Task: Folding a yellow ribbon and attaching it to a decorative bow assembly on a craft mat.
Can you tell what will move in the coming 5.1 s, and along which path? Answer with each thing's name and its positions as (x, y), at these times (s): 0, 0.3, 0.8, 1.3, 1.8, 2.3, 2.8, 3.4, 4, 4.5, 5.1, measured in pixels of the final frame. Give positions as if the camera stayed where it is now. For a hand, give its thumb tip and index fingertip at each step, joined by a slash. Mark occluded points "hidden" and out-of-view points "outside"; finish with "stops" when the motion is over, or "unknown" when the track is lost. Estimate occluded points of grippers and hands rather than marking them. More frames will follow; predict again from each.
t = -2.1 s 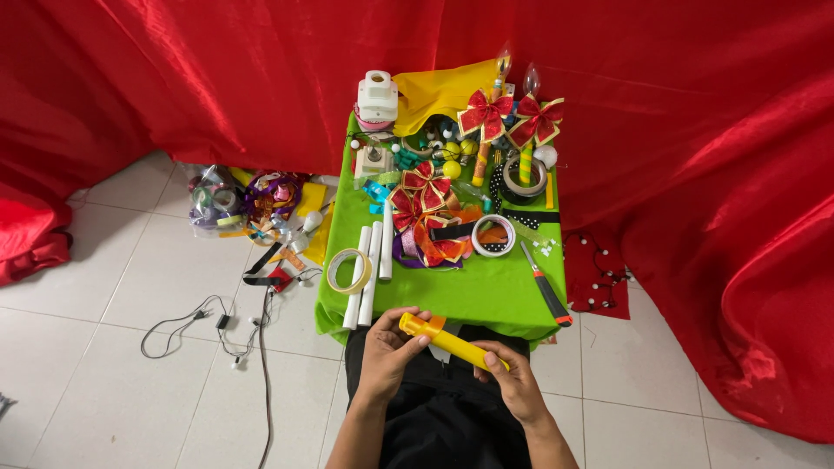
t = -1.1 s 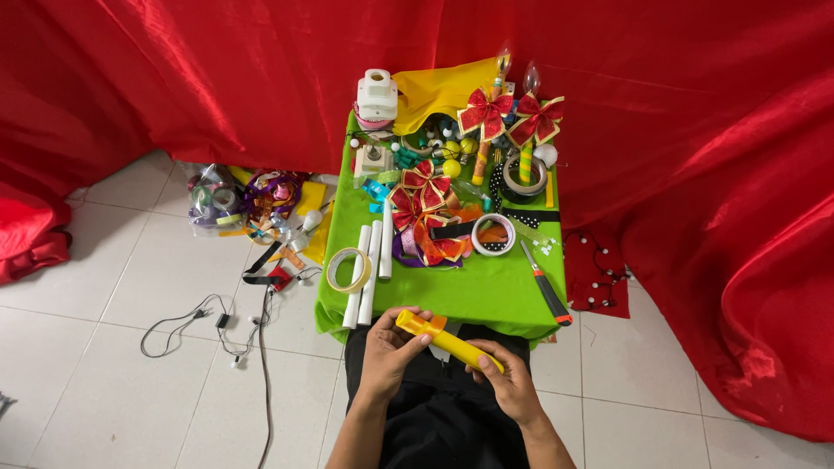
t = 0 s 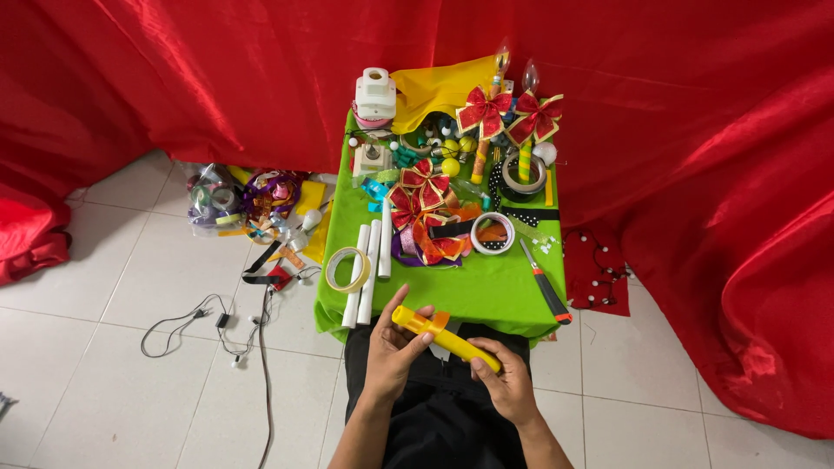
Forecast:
yellow tube with orange ribbon: (447, 340) (445, 341) (443, 339) (442, 338) (437, 337) (435, 339) (435, 337) (436, 338) (434, 336) (432, 334) (429, 331)
right hand: (473, 363)/(469, 343) (468, 367)/(468, 345) (464, 366)/(465, 344) (469, 363)/(456, 349) (478, 356)/(457, 347) (476, 358)/(456, 350) (477, 358)/(455, 348) (474, 355)/(450, 351) stops

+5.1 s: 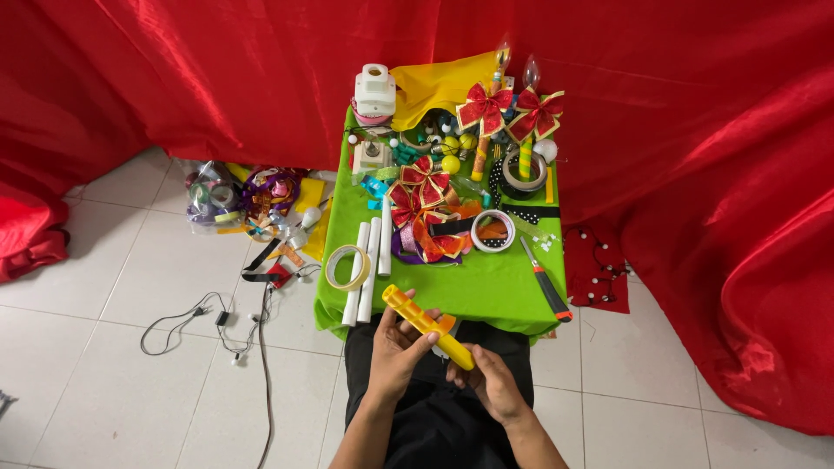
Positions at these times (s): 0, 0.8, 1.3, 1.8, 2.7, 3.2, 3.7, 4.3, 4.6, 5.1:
right hand: (480, 346)/(448, 349) (467, 356)/(447, 353) (464, 358)/(447, 351) (464, 357)/(446, 356) (466, 355)/(448, 346) (459, 361)/(450, 346) (459, 359)/(447, 347) (453, 364)/(451, 343) (460, 358)/(447, 344) (457, 363)/(461, 336)

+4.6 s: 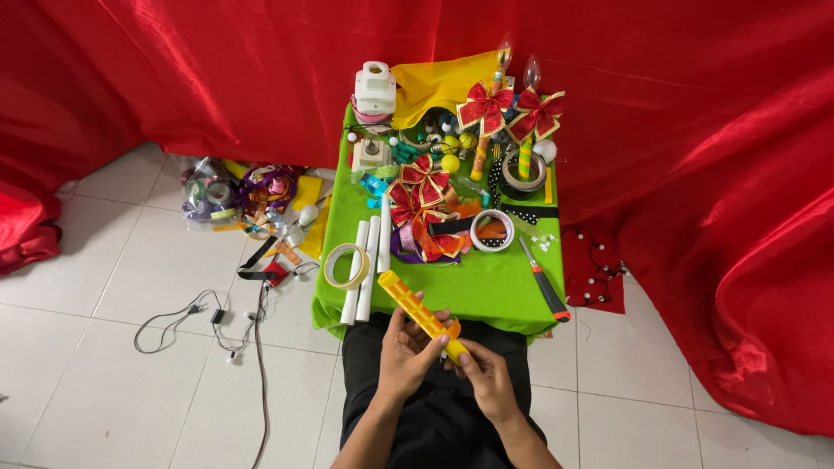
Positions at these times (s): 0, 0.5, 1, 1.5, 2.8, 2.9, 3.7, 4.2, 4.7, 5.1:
yellow tube with orange ribbon: (424, 318) (425, 319) (424, 318) (421, 318) (419, 312) (420, 312) (432, 254) stops
left hand: (446, 343)/(422, 296) (450, 344)/(427, 297) (451, 340)/(430, 301) (449, 342)/(428, 300) (452, 336)/(435, 305) (453, 335)/(437, 305) (439, 267)/(442, 251) (441, 271)/(442, 262) stops
right hand: (460, 358)/(447, 344) (456, 363)/(461, 335) (450, 361)/(469, 338) (466, 352)/(448, 351) (450, 355)/(458, 331) (451, 354)/(459, 332) (450, 294)/(452, 284) (448, 299)/(453, 276) stops

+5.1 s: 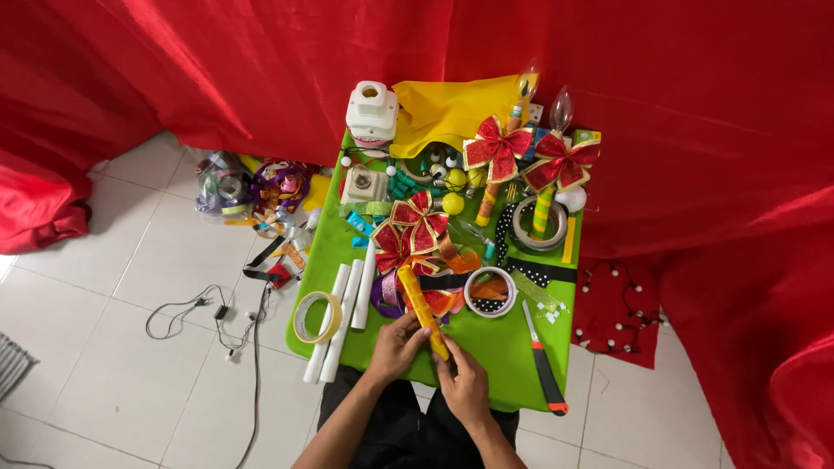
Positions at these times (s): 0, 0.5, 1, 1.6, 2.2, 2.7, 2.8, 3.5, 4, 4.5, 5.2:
yellow tube with orange ribbon: (422, 313) (428, 312) (427, 313) (427, 312) (426, 313) (427, 313) (429, 312) (423, 315) (424, 316) (427, 316) (424, 333)
left hand: (430, 333)/(434, 317) (437, 334)/(437, 314) (435, 332)/(436, 315) (435, 334)/(437, 319) (435, 330)/(435, 311) (437, 330)/(438, 310) (436, 330)/(439, 311) (428, 334)/(434, 317) (428, 335)/(434, 317) (436, 335)/(436, 314) (386, 313)/(409, 298)
right hand: (435, 359)/(444, 336) (441, 360)/(446, 334) (441, 360)/(451, 338) (440, 362)/(450, 340) (439, 357)/(447, 338) (440, 358)/(449, 340) (441, 359)/(449, 341) (439, 362)/(447, 339) (439, 363)/(446, 340) (443, 358)/(448, 337) (453, 364)/(454, 341)

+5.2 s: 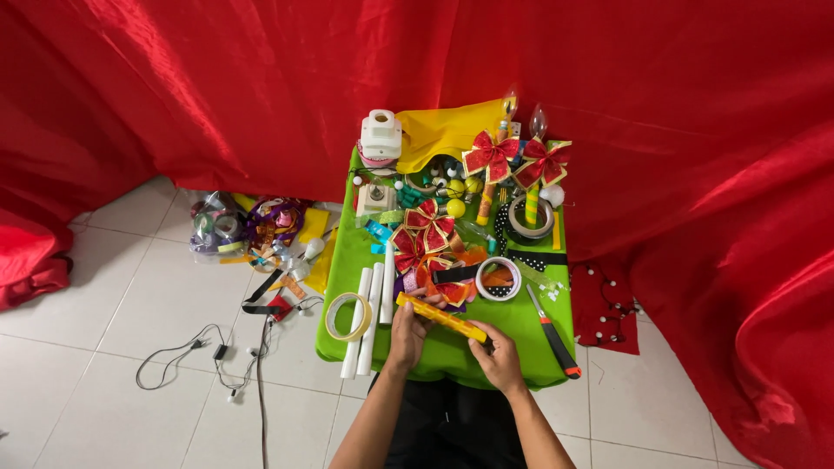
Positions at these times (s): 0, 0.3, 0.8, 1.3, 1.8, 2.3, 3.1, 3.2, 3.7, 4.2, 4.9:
yellow tube with orange ribbon: (442, 318) (443, 319) (441, 314) (449, 301) (461, 310) (461, 300) stops
clear candle bulb with teal base: (476, 234) (476, 234) (476, 234) (476, 234) (476, 234) (478, 235) (486, 230) (486, 245) (490, 265) (486, 272) (483, 271)
left hand: (407, 302)/(424, 290) (401, 299)/(422, 292) (407, 301)/(425, 291) (463, 313)/(458, 291) (466, 325)/(463, 303) stops
right hand: (470, 343)/(468, 323) (470, 342)/(468, 322) (469, 341)/(467, 321) (474, 337)/(477, 313) (487, 310)/(482, 302) (494, 249)/(498, 241) (504, 231)/(508, 230) (499, 243)/(503, 242) (479, 270)/(484, 259) (473, 278)/(475, 259) (470, 278)/(474, 268)

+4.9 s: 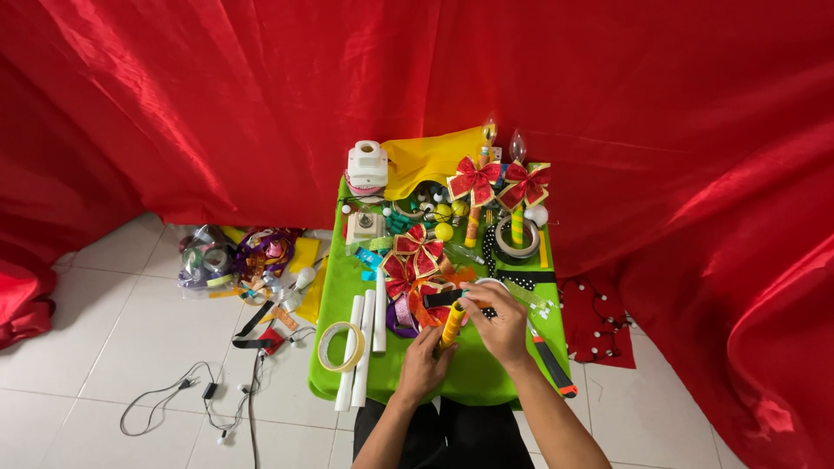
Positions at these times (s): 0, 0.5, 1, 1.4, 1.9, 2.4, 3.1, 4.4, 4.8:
clear candle bulb with teal base: (470, 297) (465, 296) (466, 299) (465, 296) (462, 296) (457, 293) (443, 276) (470, 263) (471, 265)
right hand: (458, 304)/(461, 294) (457, 304)/(460, 294) (460, 306)/(460, 295) (459, 310)/(458, 299) (455, 313)/(455, 301) (447, 323)/(450, 292) (445, 315)/(450, 275) (471, 274)/(478, 242) (460, 284)/(467, 246)

